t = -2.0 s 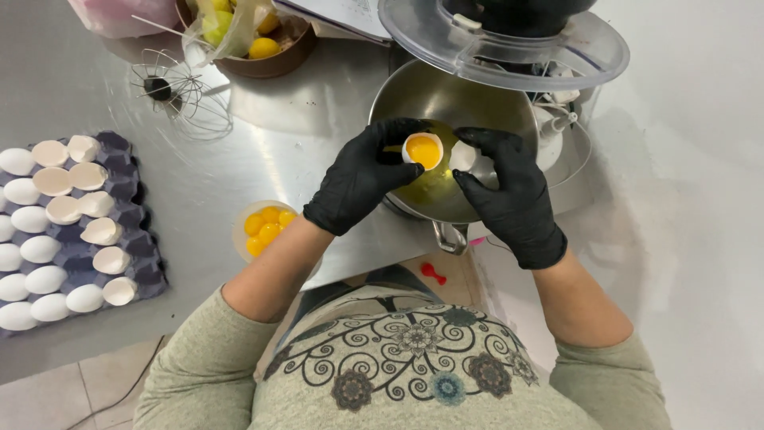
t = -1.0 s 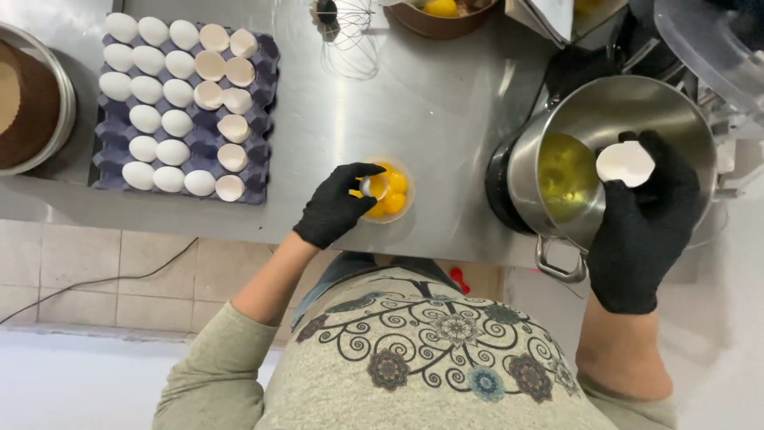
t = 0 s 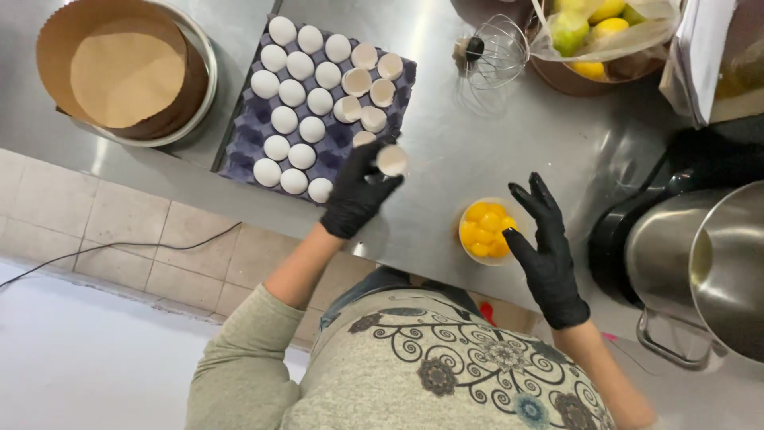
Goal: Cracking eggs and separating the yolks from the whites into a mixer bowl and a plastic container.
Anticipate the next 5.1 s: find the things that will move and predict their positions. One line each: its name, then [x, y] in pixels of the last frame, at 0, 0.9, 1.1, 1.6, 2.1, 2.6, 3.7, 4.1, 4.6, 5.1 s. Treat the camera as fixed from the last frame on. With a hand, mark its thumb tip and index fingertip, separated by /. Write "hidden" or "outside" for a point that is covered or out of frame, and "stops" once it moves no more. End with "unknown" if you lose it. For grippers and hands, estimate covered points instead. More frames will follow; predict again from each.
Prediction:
white eggshell half: [392, 161] hidden hidden hidden [352, 118] stops
white eggshell half: [392, 159] hidden hidden hidden [352, 118] stops
white egg: [320, 190] [320, 190] [320, 190] [320, 190] [320, 190] [320, 190] [387, 164] [648, 229] [757, 288] outside
left hand: [406, 180]/[386, 141] [356, 87]/[383, 69] [362, 103]/[380, 86] [355, 144]/[376, 126] [371, 173]/[373, 151] [293, 154]/[316, 143] [380, 188]/[375, 146] [561, 243]/[540, 214] [584, 236]/[603, 187] [567, 228]/[591, 190]
right hand: [505, 224]/[516, 183] [528, 235]/[532, 201] [530, 235]/[530, 202] [524, 226]/[530, 200] [520, 224]/[524, 200] [520, 228]/[524, 204] [511, 248]/[521, 216] [552, 232]/[577, 207] [667, 280]/[728, 267] [674, 286]/[743, 284]

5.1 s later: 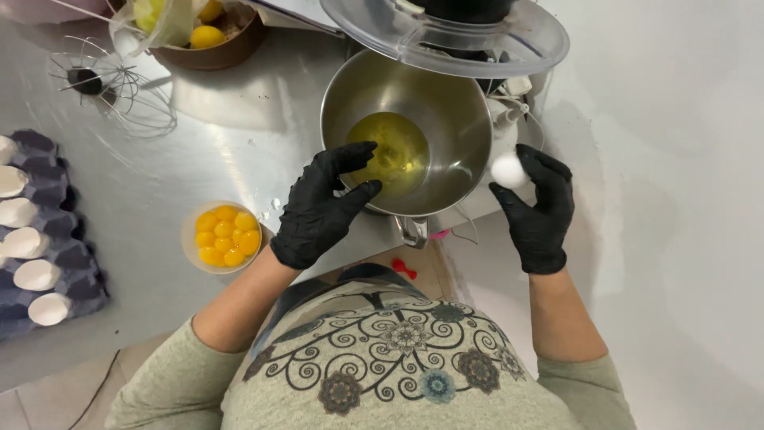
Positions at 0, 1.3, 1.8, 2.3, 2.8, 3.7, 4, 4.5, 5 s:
white egg: [510, 170] [397, 141] [397, 141] [397, 139] [396, 137] [399, 134] [399, 143] [413, 144] [431, 138]
left hand: [373, 191]/[365, 149] [405, 155]/[398, 116] [406, 156]/[397, 122] [410, 140]/[388, 109] [407, 151]/[396, 118] [413, 131]/[397, 120] [408, 117]/[395, 114] [367, 102]/[386, 80] [390, 165]/[384, 113]
right hand: [489, 181]/[525, 152] [398, 159]/[409, 120] [391, 159]/[407, 133] [388, 148]/[403, 127] [393, 149]/[411, 129] [403, 152]/[406, 125] [409, 154]/[409, 126] [424, 164]/[412, 127] [435, 157]/[441, 118]

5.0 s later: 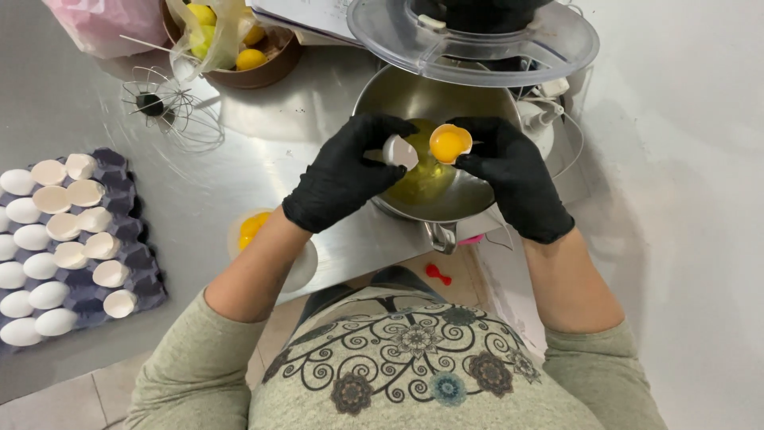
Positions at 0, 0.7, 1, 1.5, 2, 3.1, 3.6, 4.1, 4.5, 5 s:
white egg: [450, 143] [433, 153] [432, 154] [411, 164] [433, 158] [464, 149] [466, 136] [457, 127] [463, 124] [353, 181]
left hand: [409, 170]/[404, 118] [427, 182]/[416, 142] [430, 177]/[411, 139] [424, 182]/[407, 138] [422, 177]/[410, 135] [417, 169]/[421, 127] [459, 187]/[440, 135] [464, 200]/[440, 141] [427, 183]/[418, 135] [343, 196]/[318, 151]
right hand: [456, 161]/[464, 121] [449, 169]/[467, 128] [445, 169]/[466, 131] [477, 166]/[459, 129] [448, 177]/[453, 140] [455, 169]/[473, 132] [458, 157]/[481, 125] [454, 147]/[479, 119] [463, 142]/[491, 115] [402, 184]/[424, 145]

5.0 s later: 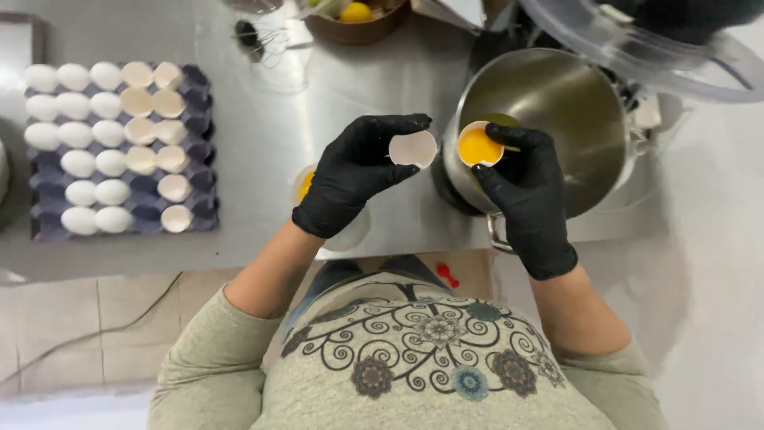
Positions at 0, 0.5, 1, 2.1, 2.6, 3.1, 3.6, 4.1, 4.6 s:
white egg: [480, 145] [293, 209] [219, 229] [90, 210] stops
white egg: [113, 219] [113, 219] [113, 219] [162, 224] [162, 192] [422, 194] [560, 184] [563, 190] [551, 185]
left hand: [422, 166]/[407, 116] [337, 210]/[321, 183] [336, 214]/[317, 174] [182, 229]/[167, 205] [191, 204]/[151, 171] [418, 210]/[395, 163] [423, 173]/[417, 151] [412, 170]/[410, 154] [433, 174]/[436, 148]
right hand: [475, 167]/[506, 134] [370, 202]/[351, 179] [328, 217]/[327, 178] [340, 193]/[339, 171] [340, 206]/[334, 175] [406, 208]/[425, 170] [533, 193]/[565, 161] [536, 198]/[576, 177] [523, 198]/[561, 169]

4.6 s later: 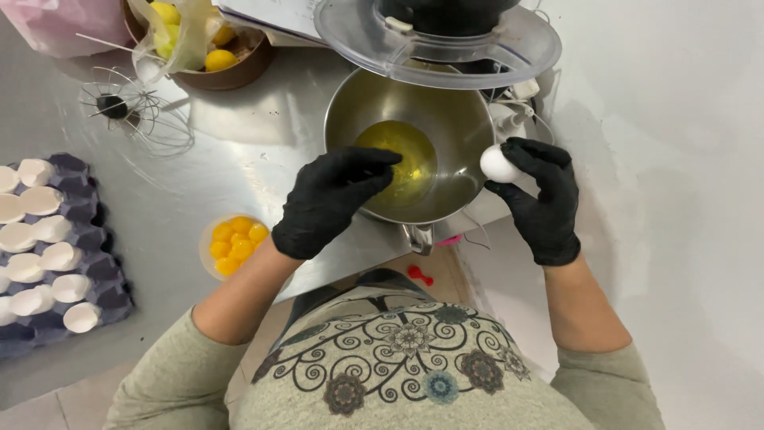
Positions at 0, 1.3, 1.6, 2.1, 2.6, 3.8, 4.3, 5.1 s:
white egg: [501, 164] [395, 148] [399, 144] [404, 146] [390, 145] [399, 148] [398, 151] [380, 139]
left hand: [392, 180]/[389, 154] [407, 157]/[398, 131] [409, 155]/[399, 129] [400, 142]/[391, 126] [380, 145]/[384, 135] [397, 155]/[384, 119] [421, 157]/[395, 119] [367, 162]/[397, 112]
right hand: [484, 183]/[510, 147] [395, 162]/[407, 137] [400, 160]/[411, 139] [406, 149]/[416, 129] [422, 149]/[432, 124] [410, 167]/[431, 137] [401, 169]/[430, 138] [420, 171]/[444, 150]

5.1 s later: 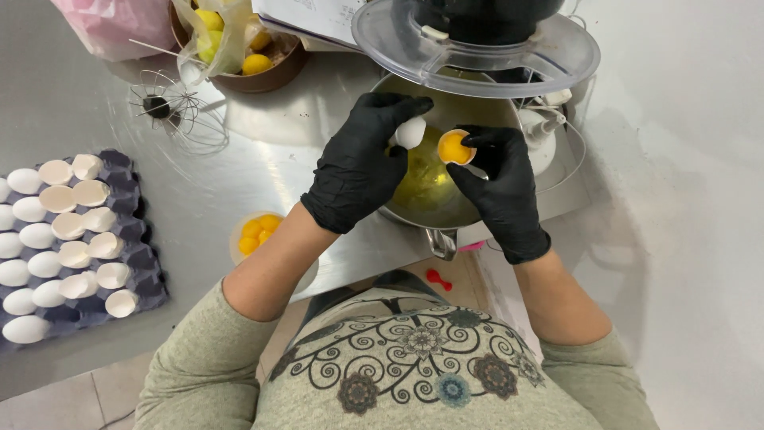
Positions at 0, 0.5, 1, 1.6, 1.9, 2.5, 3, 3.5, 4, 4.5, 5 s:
white egg: [409, 131] [417, 139] [413, 145] [431, 155] [431, 160] [429, 159] [407, 151] [403, 151] [410, 145] [404, 128] [402, 127]
left hand: [391, 154]/[425, 104] [409, 160]/[429, 110] [429, 165]/[434, 117] [427, 169]/[422, 123] [410, 186]/[426, 137] [422, 175]/[414, 127] [412, 166]/[407, 122] [418, 158]/[403, 116] [419, 165]/[416, 118] [419, 142]/[399, 99] [411, 141]/[391, 100]
right hand: [445, 165]/[471, 144] [454, 160]/[481, 135] [450, 166]/[473, 129] [442, 174]/[462, 133] [440, 172]/[457, 138] [443, 176]/[448, 140] [471, 158]/[470, 123] [450, 179]/[436, 141] [432, 181]/[432, 140] [437, 186]/[434, 146] [462, 163]/[469, 121]

